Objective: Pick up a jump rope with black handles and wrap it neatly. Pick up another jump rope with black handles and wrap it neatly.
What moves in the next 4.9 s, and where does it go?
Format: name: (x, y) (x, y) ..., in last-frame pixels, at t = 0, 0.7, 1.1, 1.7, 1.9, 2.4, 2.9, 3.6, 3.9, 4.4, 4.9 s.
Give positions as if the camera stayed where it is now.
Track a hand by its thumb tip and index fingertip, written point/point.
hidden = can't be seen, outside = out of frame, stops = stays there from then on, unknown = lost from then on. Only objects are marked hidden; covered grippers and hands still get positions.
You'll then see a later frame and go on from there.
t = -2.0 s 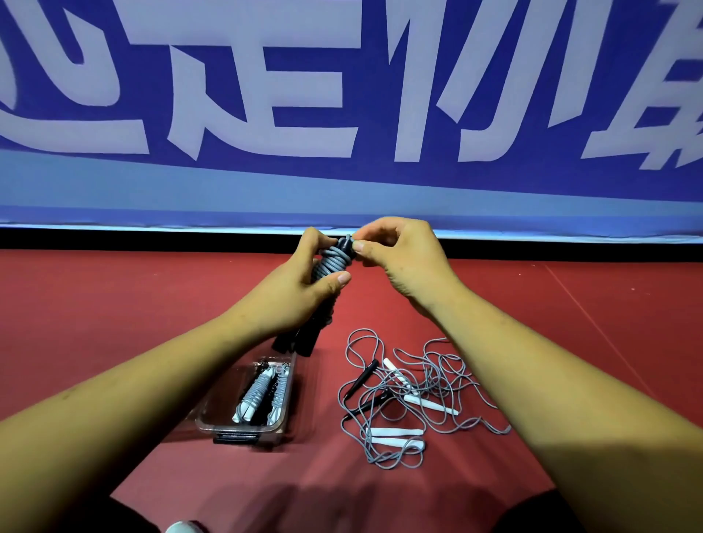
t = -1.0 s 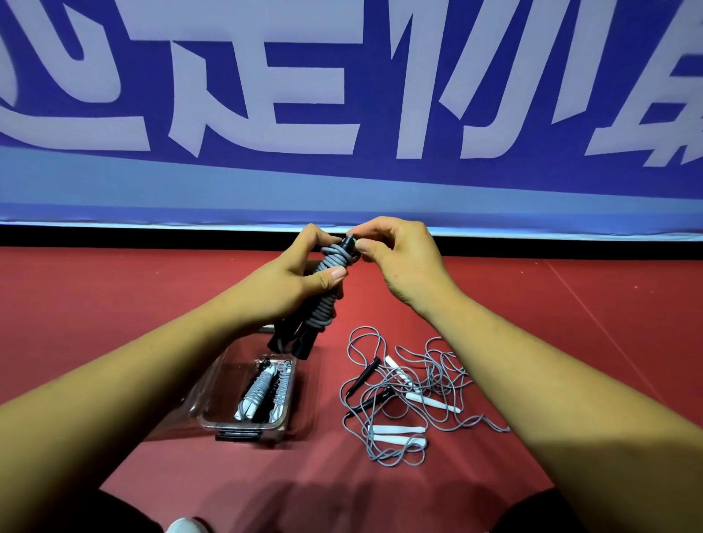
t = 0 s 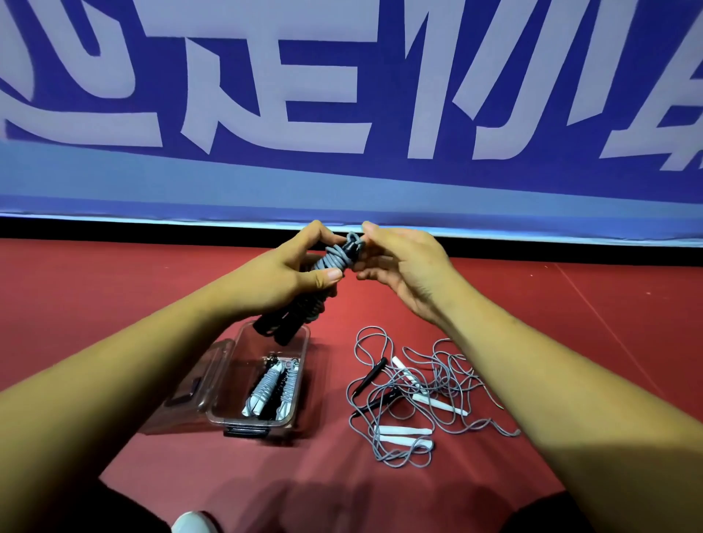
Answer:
gray jump rope with black handles: (315, 286) (263, 306) (265, 355) (284, 382) (283, 380) (280, 386) stops
gray jump rope with black handles: (382, 396) (382, 396) (382, 396) (382, 396) (377, 397) (363, 336) (347, 315) (348, 317) (345, 307) (338, 316) (333, 308)
left hand: (338, 272)/(340, 252) (297, 294)/(297, 276) (277, 357)/(267, 349) (279, 366)/(283, 360) (284, 350)/(290, 348) (345, 324)/(344, 323) (313, 230)/(304, 239) (345, 279)/(352, 270) (305, 252)/(303, 248) (290, 260)/(299, 251) (287, 226)/(290, 233)
right hand: (361, 231)/(359, 245) (313, 262)/(314, 267) (343, 333)/(342, 338) (358, 421)/(364, 419) (363, 413)/(361, 415) (364, 297)/(358, 300) (373, 316)/(374, 318) (353, 280)/(346, 289) (373, 319)/(380, 325) (359, 280)/(358, 295) (379, 331)/(389, 341)

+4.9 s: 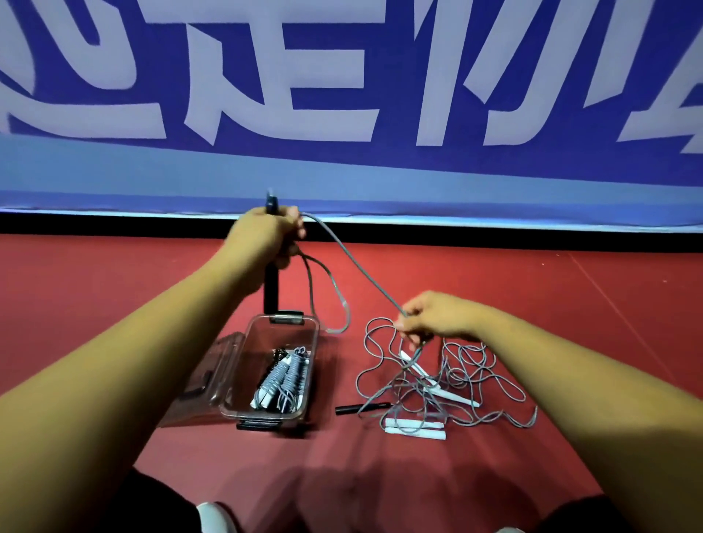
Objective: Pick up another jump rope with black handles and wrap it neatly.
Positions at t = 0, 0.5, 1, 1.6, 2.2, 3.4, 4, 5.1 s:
gray jump rope with black handles: (346, 302) (341, 290) (343, 287) (356, 310) (337, 318) (353, 320) (337, 312) (326, 311)
left hand: (298, 218)/(302, 226) (356, 277)/(364, 286) (292, 225)/(297, 234) (347, 255)/(351, 262) (287, 241)/(287, 245) (350, 246)/(349, 273) (275, 218)/(277, 231) (260, 255)/(265, 261)
right hand: (393, 324)/(404, 335) (357, 278)/(360, 293) (400, 312)/(402, 318) (354, 267)/(354, 274) (381, 275)/(386, 286) (351, 247)/(352, 264) (391, 295)/(390, 300) (406, 296)/(406, 313)

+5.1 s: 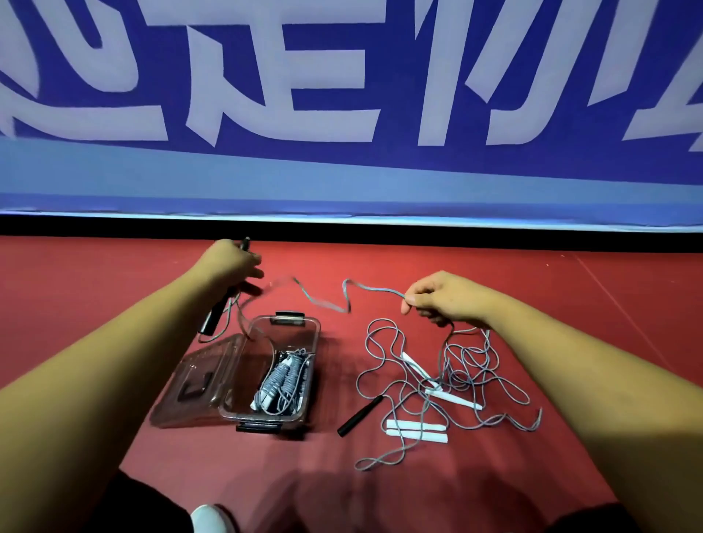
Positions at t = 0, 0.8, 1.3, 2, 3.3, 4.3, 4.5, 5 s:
gray jump rope with black handles: (324, 313) (312, 322) (331, 323) (338, 336) (330, 318) (339, 345) (340, 346) (347, 316)
left hand: (258, 257)/(263, 263) (265, 250)/(270, 256) (310, 214)/(302, 227) (323, 253)/(333, 249) (315, 224)/(311, 230) (381, 318)/(373, 331) (385, 320)/(374, 339) (365, 296)/(376, 310)
right hand: (405, 298)/(405, 315) (399, 297)/(397, 313) (381, 304)/(391, 314) (355, 294)/(357, 312) (393, 307)/(395, 314) (421, 277)/(418, 284) (376, 253)/(368, 276) (372, 259)/(380, 279)

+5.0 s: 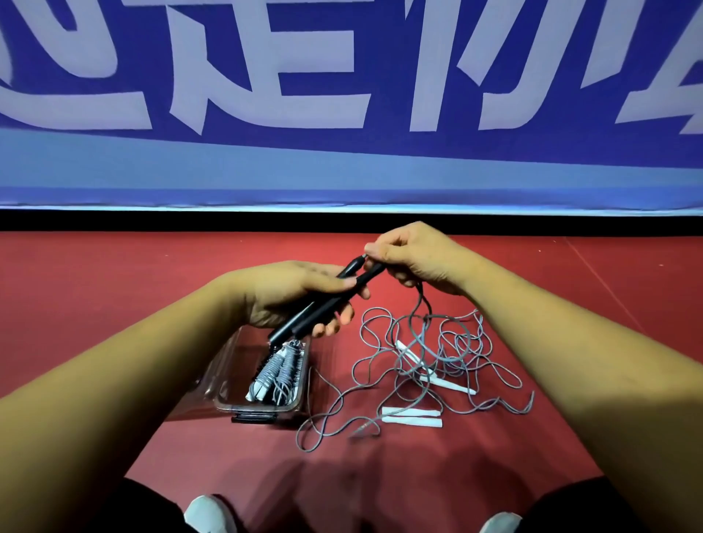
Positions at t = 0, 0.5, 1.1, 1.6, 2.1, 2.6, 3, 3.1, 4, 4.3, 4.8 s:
gray jump rope with black handles: (338, 304) (346, 304) (349, 272) (290, 231) (255, 241) (235, 231) (293, 232) (284, 231) (280, 240) (318, 264) (317, 288)
left hand: (356, 284)/(368, 298) (354, 273)/(371, 305) (341, 280)/(341, 292) (276, 189)/(284, 208) (237, 200)/(242, 207) (202, 188)/(217, 199) (306, 196)/(302, 212) (286, 191)/(296, 204) (279, 231)/(278, 226) (312, 279)/(316, 278) (304, 329)/(287, 310)
right hand: (363, 246)/(371, 267) (367, 263)/(386, 277) (386, 227)/(390, 251) (337, 271)/(338, 290) (327, 284)/(324, 307) (354, 320)/(351, 342) (303, 291)/(300, 303) (311, 278)/(307, 300) (304, 302)/(294, 304) (344, 274)/(348, 273) (384, 260)/(385, 262)

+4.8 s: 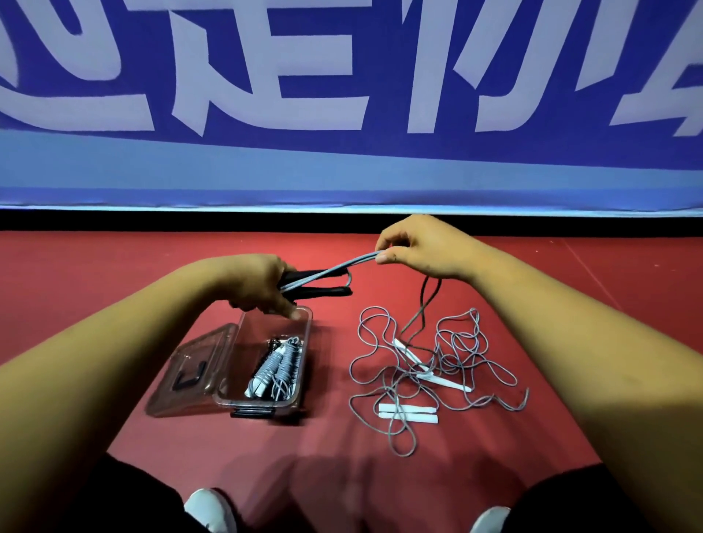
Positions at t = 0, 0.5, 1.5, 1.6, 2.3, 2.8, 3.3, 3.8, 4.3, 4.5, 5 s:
gray jump rope with black handles: (313, 284) (296, 222) (356, 335) (358, 320) (334, 278) (358, 333) (358, 277) (319, 270) (359, 300) (362, 270) (319, 258)
left hand: (300, 323)/(284, 305) (304, 244)/(295, 234) (366, 368)/(319, 340) (375, 353)/(330, 334) (338, 292)/(324, 274) (369, 361)/(342, 342) (370, 301)/(388, 242) (317, 281)/(309, 257) (373, 327)/(352, 320) (379, 295)/(382, 260) (323, 273)/(310, 248)
right hand: (377, 257)/(379, 259) (348, 271)/(338, 286) (353, 288)/(358, 297) (361, 284)/(368, 297) (352, 324)/(347, 327) (357, 310)/(368, 305) (372, 289)/(366, 290) (340, 316)/(345, 319) (369, 277)/(380, 274) (381, 275)/(379, 277) (351, 302)/(350, 314)

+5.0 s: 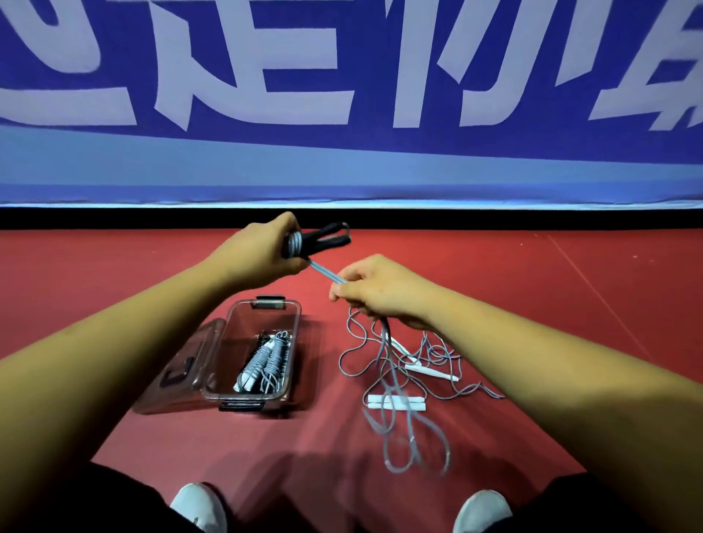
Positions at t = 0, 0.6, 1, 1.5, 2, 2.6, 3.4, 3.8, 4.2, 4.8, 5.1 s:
gray jump rope with black handles: (302, 246) (346, 280) (317, 220) (315, 278) (348, 290) (284, 221) (350, 302) (283, 213) (271, 228) (334, 302) (339, 279)
left hand: (307, 262)/(293, 237) (354, 300)/(350, 297) (329, 225)/(334, 207) (304, 293)/(310, 269) (360, 305)/(340, 302) (299, 228)/(291, 225) (365, 321)/(342, 316) (293, 193)/(293, 211) (290, 230)/(284, 208) (356, 331)/(344, 302) (366, 292)/(364, 274)
right hand: (334, 289)/(334, 301) (365, 260)/(366, 265) (343, 267)/(340, 281) (338, 266)/(340, 274) (360, 263)/(370, 272) (350, 298)/(348, 303) (371, 239)/(371, 252) (351, 286)/(357, 293) (334, 273)/(338, 292) (355, 232)/(359, 245) (373, 252)/(374, 257)

